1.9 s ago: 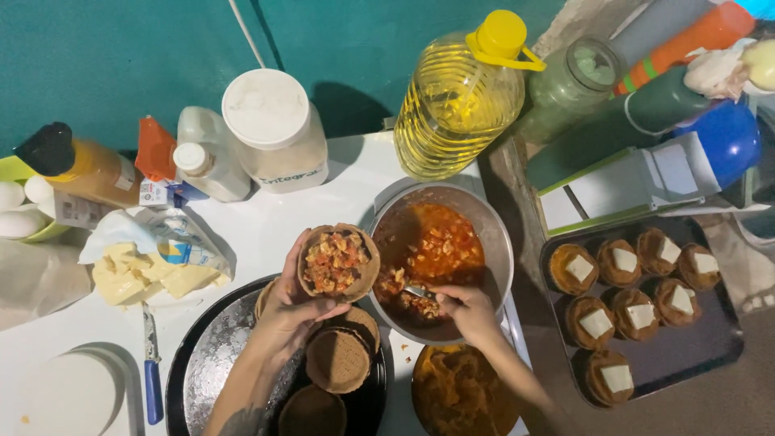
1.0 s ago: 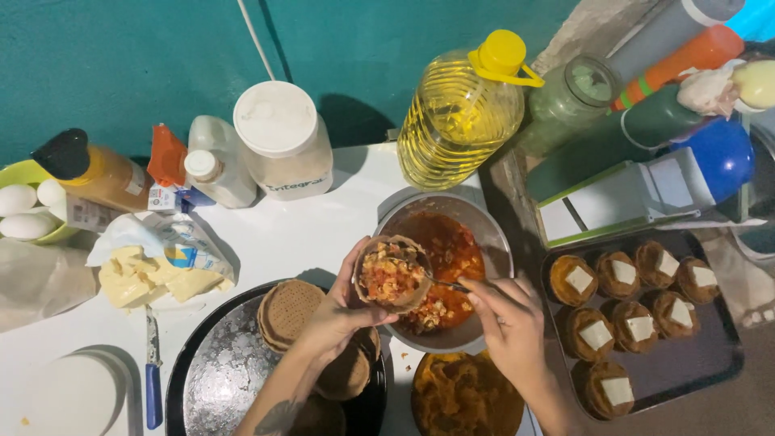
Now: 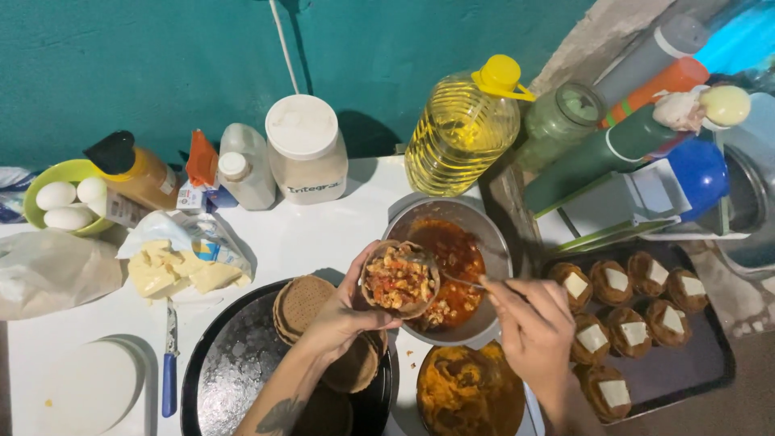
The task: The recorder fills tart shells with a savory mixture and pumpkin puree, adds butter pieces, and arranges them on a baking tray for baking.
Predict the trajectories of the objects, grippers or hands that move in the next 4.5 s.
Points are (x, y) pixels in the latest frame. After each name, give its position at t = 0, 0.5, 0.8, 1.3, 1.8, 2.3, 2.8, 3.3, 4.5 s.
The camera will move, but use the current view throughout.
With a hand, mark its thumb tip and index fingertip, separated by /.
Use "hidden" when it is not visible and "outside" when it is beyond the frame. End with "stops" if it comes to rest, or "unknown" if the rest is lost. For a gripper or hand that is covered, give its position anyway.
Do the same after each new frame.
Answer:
filled tart shell: (400, 280) (412, 275) (418, 275) (416, 269) (416, 272) (396, 267) (342, 283) (255, 368) (61, 407)
spoon with brown handle: (460, 280) (457, 269) (458, 270) (473, 264) (465, 275) (489, 276) (450, 304) (293, 381) (60, 408)
left hand: (391, 321)/(381, 243) (405, 310)/(392, 240) (412, 310)/(400, 241) (410, 307)/(395, 236) (410, 312)/(398, 236) (392, 307)/(377, 237) (347, 329)/(318, 255) (261, 432)/(225, 334) outside/(44, 377)
right hand: (489, 298)/(481, 279) (490, 280)/(484, 266) (488, 278)/(481, 267) (501, 275)/(491, 268) (498, 284)/(492, 274) (522, 293)/(512, 283) (476, 330)/(471, 314) (346, 391)/(320, 375) (93, 425)/(72, 413)

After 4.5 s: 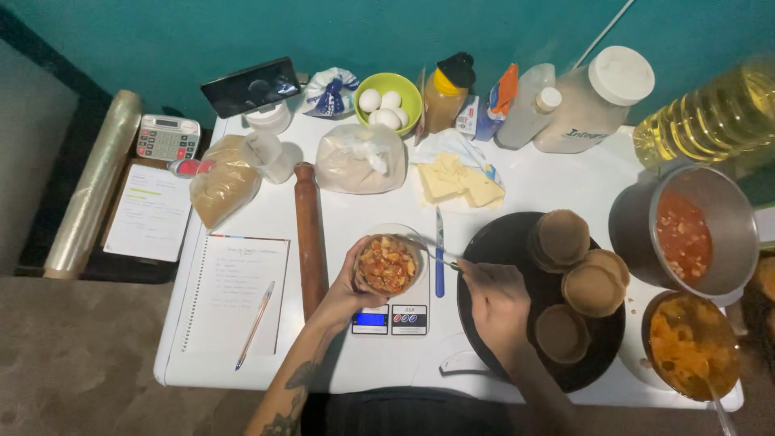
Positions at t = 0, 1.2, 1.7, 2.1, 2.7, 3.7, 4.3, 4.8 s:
filled tart shell: (387, 264) (391, 257) (391, 257) (391, 257) (394, 258) (404, 258) stops
spoon with brown handle: (441, 259) (487, 263) (574, 274) (546, 279) (445, 280) (443, 273) (443, 275) (475, 264)
left hand: (385, 306)/(371, 238) (293, 303)/(271, 261) (211, 343)/(180, 318) (222, 333)/(192, 306) (388, 296)/(377, 228) (417, 285)/(375, 238) (417, 305)/(360, 241) (270, 311)/(249, 292)
right hand: (465, 280)/(458, 265) (516, 292)/(501, 284) (602, 317)/(587, 309) (573, 316)/(563, 305) (454, 307)/(453, 290) (469, 278)/(462, 275) (468, 286)/(457, 278) (510, 279)/(497, 269)

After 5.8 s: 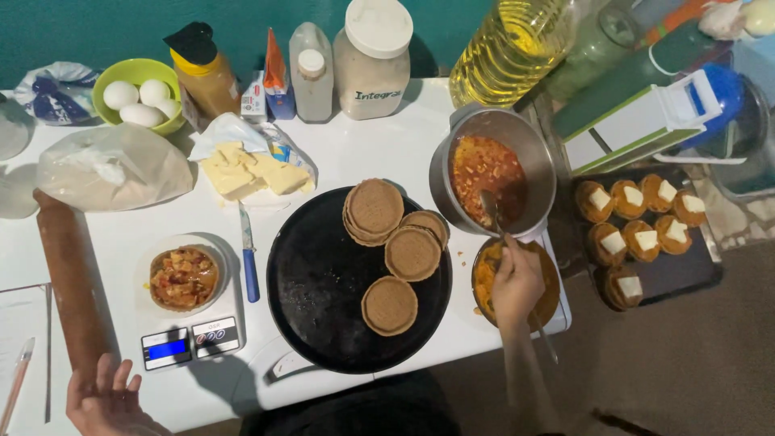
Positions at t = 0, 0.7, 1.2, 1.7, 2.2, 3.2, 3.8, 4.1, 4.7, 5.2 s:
filled tart shell: (184, 277) (184, 277) (182, 272) (188, 271) (189, 269) (189, 269) (192, 268) stops
spoon with brown handle: (499, 225) (324, 262) (242, 305) (246, 287) (220, 293) (254, 281) (247, 289) (232, 285) (208, 270) (240, 264)
left hand: (87, 396)/(83, 375) (148, 352)/(86, 324) (195, 305)/(144, 251) (193, 310)/(144, 247) (191, 309)/(142, 245) (191, 307)/(142, 242) (192, 309)/(146, 243) (192, 307)/(142, 243) (194, 307)/(149, 243) (195, 307)/(151, 245)
right hand: (507, 252)/(508, 240) (335, 286)/(335, 268) (248, 323)/(235, 305) (250, 302)/(238, 284) (227, 306)/(202, 290) (267, 279)/(263, 276) (258, 279)/(249, 279) (235, 285)/(225, 280) (208, 281)/(202, 267) (243, 270)/(244, 264)

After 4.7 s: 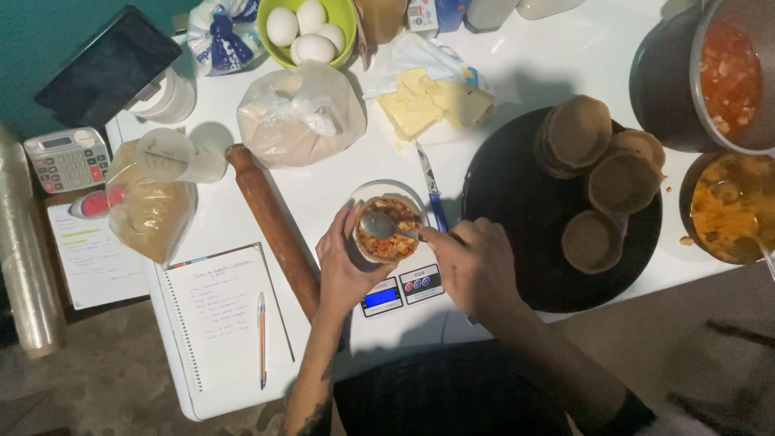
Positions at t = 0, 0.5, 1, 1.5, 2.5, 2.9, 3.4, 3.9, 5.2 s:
spoon with brown handle: (409, 231) (428, 221) (705, 174) (745, 141) (736, 155) (736, 155) hidden hidden hidden
amber glass bowl of pumpkin puree: (734, 207) (734, 207) (734, 207) (734, 207) (762, 277) (652, 291) (323, 383) outside (316, 411)
all-metal spoon: (764, 252) (764, 252) (764, 252) (764, 252) (764, 252) (764, 252) (764, 252) (764, 252) (387, 290)
left hand: (396, 267)/(347, 205) (396, 267)/(351, 208) (406, 298)/(352, 255) (607, 286)/(590, 244) (693, 240)/(687, 243) (572, 287)/(598, 300) outside/(289, 410) outside outside/(293, 435)
right hand: (437, 250)/(429, 235) (457, 234)/(452, 226) (733, 203)/(734, 192) outside outside/(758, 273) outside/(688, 237) (440, 267)/(452, 261) (433, 274)/(451, 265) (362, 433)/(358, 424)

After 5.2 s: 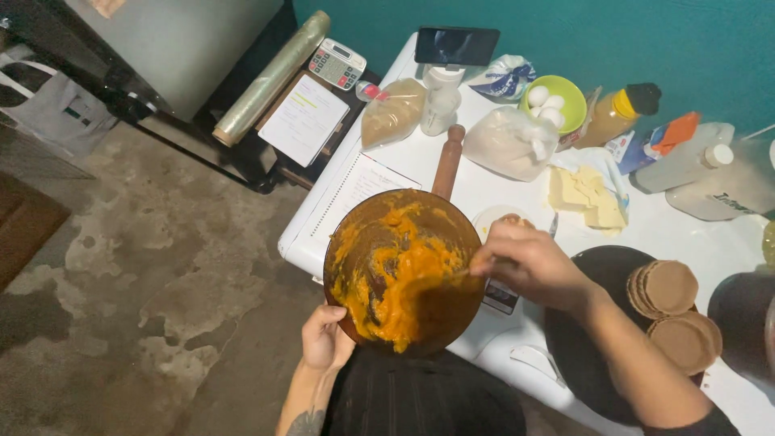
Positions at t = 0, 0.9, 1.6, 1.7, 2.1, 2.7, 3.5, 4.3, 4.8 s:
amber glass bowl of pumpkin puree: (404, 271) (403, 261) (392, 257) (395, 258) (391, 254) (394, 250) (393, 251) (397, 245) (433, 235)
all-metal spoon: (451, 279) (429, 277) (445, 277) (435, 288) (441, 285) (440, 241) (458, 253) (446, 281) (459, 274)
left hand: (340, 307)/(364, 280) (344, 303)/(366, 272) (329, 296)/(355, 268) (330, 295)/(356, 268) (328, 294)/(354, 267) (330, 293)/(355, 265) (328, 289)/(353, 261) (337, 272)/(355, 246) (378, 260)/(388, 229)
right hand: (478, 274)/(478, 268) (465, 277)/(477, 292) (479, 280)/(489, 274) (460, 297)/(471, 292) (474, 282)/(488, 283) (478, 247)/(488, 261) (499, 268)/(516, 250) (480, 279)/(476, 280) (513, 275)/(499, 281)

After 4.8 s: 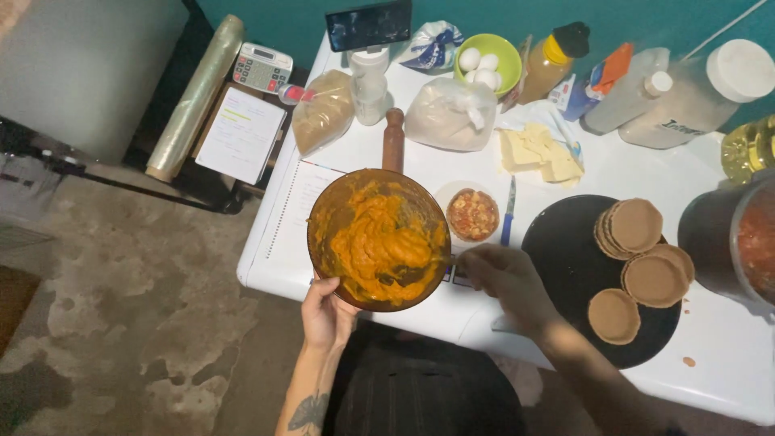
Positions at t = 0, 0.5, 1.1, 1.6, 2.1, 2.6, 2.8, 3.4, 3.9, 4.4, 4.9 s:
amber glass bowl of pumpkin puree: (379, 240) (343, 249) (332, 264) (350, 256) (373, 253) (368, 244) (371, 245) (370, 247) (363, 240) (345, 266) (364, 259)
all-metal spoon: (436, 260) (511, 221) (483, 234) (494, 229) (431, 259) (430, 269) (427, 299) (435, 264) (419, 279) (406, 302) (431, 300)
left hand: (333, 278)/(339, 243) (304, 295)/(319, 275) (290, 315)/(303, 287) (304, 301)/(319, 273) (319, 299)/(340, 266) (318, 291)/(339, 264) (322, 292)/(338, 263) (318, 295)/(334, 265) (339, 292)/(315, 246) (322, 319)/(305, 281) (338, 314)/(319, 271)
right hand: (469, 258)/(458, 267) (523, 253)/(525, 250) (494, 257)/(492, 257) (515, 245)/(515, 248) (457, 257)/(449, 251) (471, 286)/(466, 279) (470, 308)/(461, 300) (481, 275)/(471, 270) (445, 290)/(444, 290) (430, 320)/(430, 312) (448, 317)/(443, 313)

